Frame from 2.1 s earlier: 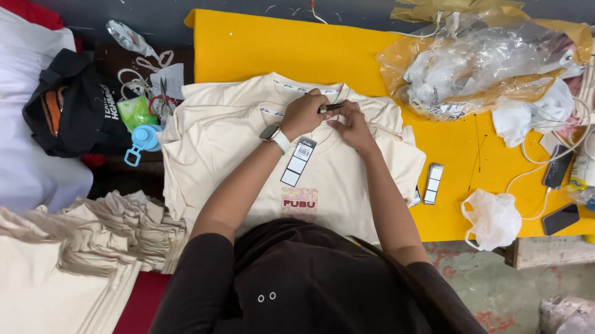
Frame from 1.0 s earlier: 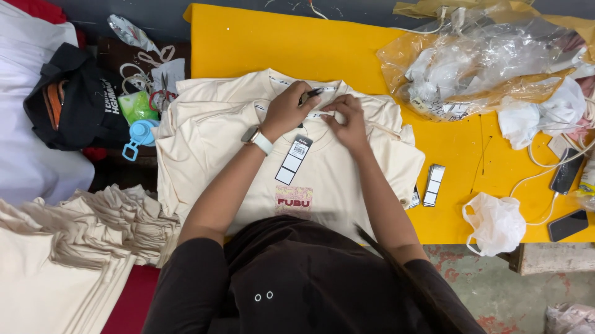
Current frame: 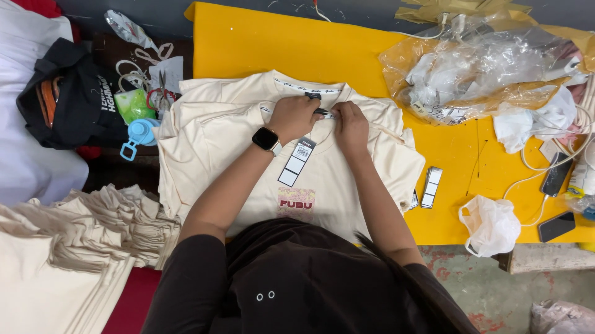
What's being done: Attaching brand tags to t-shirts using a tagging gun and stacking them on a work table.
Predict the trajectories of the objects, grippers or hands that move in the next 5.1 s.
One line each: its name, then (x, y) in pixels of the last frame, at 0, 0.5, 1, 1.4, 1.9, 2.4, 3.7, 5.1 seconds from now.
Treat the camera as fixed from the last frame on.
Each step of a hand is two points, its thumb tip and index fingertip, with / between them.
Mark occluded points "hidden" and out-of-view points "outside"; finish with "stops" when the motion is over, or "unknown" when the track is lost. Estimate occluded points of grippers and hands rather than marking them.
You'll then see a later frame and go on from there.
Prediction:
black thread snips: (321, 112) (322, 112) (324, 113) (295, 88) (257, 54) (260, 60) stops
cream FUBU t-shirt: (296, 176) (296, 176) (296, 176) (296, 176) (296, 176) (298, 181) (299, 173) (304, 191)
left hand: (320, 116)/(316, 109) (321, 116)/(315, 111) (322, 116)/(319, 110) (307, 80)/(304, 84) (253, 55)/(254, 39) (181, 212)/(171, 199) (271, 66)/(267, 66) (171, 250)/(169, 254)
right hand: (334, 108)/(335, 111) (333, 107)/(335, 109) (330, 107)/(333, 108) (358, 104)/(353, 110) (369, 169)/(379, 157) (390, 235)/(399, 241) (369, 236)/(376, 240) (435, 221)/(439, 221)

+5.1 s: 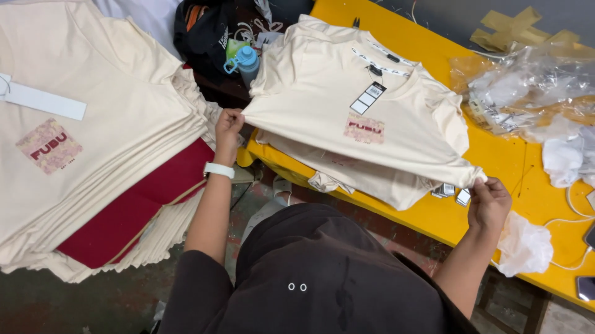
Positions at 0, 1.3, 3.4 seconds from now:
cream FUBU t-shirt: (364, 113) (270, 64) outside
left hand: (243, 116)/(240, 118) (37, 271)/(20, 261) outside
right hand: (474, 178)/(478, 178) (495, 106)/(486, 104) outside

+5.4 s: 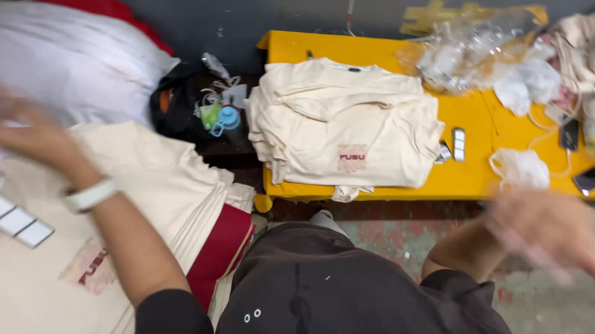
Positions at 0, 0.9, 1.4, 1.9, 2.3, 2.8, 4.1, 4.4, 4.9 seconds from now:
small barcode tag: hidden (444, 156) (457, 137) (427, 137) (430, 141) (468, 134) (448, 143) (416, 118) (406, 106)
long white black-bordered tag: (458, 145) (458, 145) (458, 145) (455, 151) (460, 153) (449, 156) hidden (399, 135) (392, 121)
right hand: (536, 183)/(485, 158) (448, 153)/(448, 141) (462, 138)/(463, 136) (457, 139)/(465, 127) (469, 134)/(472, 132) (481, 127)/(479, 124) (460, 121)/(459, 121) (463, 106)/(463, 103) (416, 101)/(415, 105)

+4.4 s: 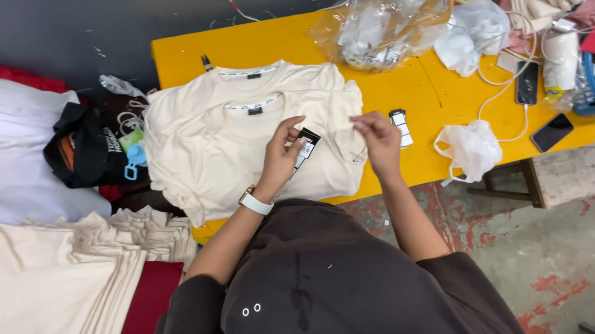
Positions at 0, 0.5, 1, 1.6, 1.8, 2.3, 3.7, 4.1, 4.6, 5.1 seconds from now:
small barcode tag: (307, 143) (281, 143) (273, 149) (263, 141) (261, 139) (261, 140) (256, 136) (256, 140) hidden hidden
long white black-bordered tag: (300, 158) (278, 152) (273, 163) hidden hidden hidden hidden hidden hidden (234, 146)
thin black tag string: (354, 132) (337, 144) (326, 161) (266, 140) (265, 138) (263, 138) (258, 134) (258, 138) (263, 134) (269, 149)
left hand: (303, 138)/(303, 122) (277, 144)/(279, 135) (271, 149)/(274, 144) (258, 145)/(256, 136) (257, 143)/(256, 136) (254, 144)/(256, 139) (253, 139)/(251, 132) (252, 142)/(250, 135) (252, 141)/(259, 140) (261, 152)/(267, 153)
right hand: (355, 121)/(354, 117) (288, 137)/(288, 141) (279, 143)/(280, 145) (269, 139)/(270, 140) (266, 137)/(267, 138) (265, 137)/(264, 139) (258, 133)/(260, 135) (260, 138)/(261, 139) (267, 137)/(264, 134) (269, 143)/(264, 141)

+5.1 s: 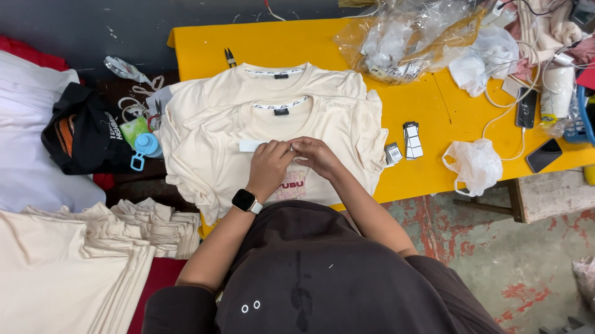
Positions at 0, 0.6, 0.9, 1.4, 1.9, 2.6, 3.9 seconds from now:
small barcode tag: hidden (292, 147) (292, 147) (292, 147) (295, 139) (279, 130) (278, 130)
long white black-bordered tag: (256, 146) (282, 161) (282, 161) (282, 161) (287, 160) (279, 147) (278, 148)
thin black tag string: (295, 151) (292, 123) (294, 121) (292, 125) (293, 124) (275, 116) (273, 117)
left hand: (289, 154)/(293, 156) (274, 129)/(275, 118) (280, 115)/(279, 115) (281, 115)/(281, 117) (289, 153)/(292, 155) (272, 120)/(270, 116) (269, 121)/(270, 118)
right hand: (294, 146)/(288, 143) (297, 111)/(294, 107) (300, 115)/(299, 110) (291, 119)/(290, 104) (293, 119)/(294, 112) (272, 108)/(271, 105) (271, 112)/(273, 114)

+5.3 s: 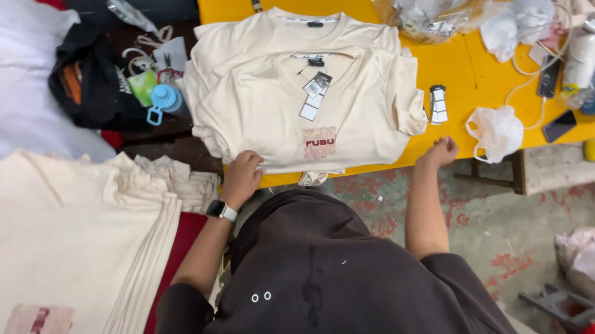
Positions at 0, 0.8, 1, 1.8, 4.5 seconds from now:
cream FUBU t-shirt: (311, 116) (321, 123) (328, 129) (340, 269) outside
long white black-bordered tag: (312, 101) (312, 101) (314, 104) (296, 201) hidden
left hand: (262, 173)/(262, 165) (241, 173)/(238, 172) (239, 183)/(236, 183) outside unknown
right hand: (445, 135)/(447, 134) (400, 152)/(406, 152) (419, 142)/(424, 144) (434, 101)/(433, 83) (345, 189)/(329, 196)

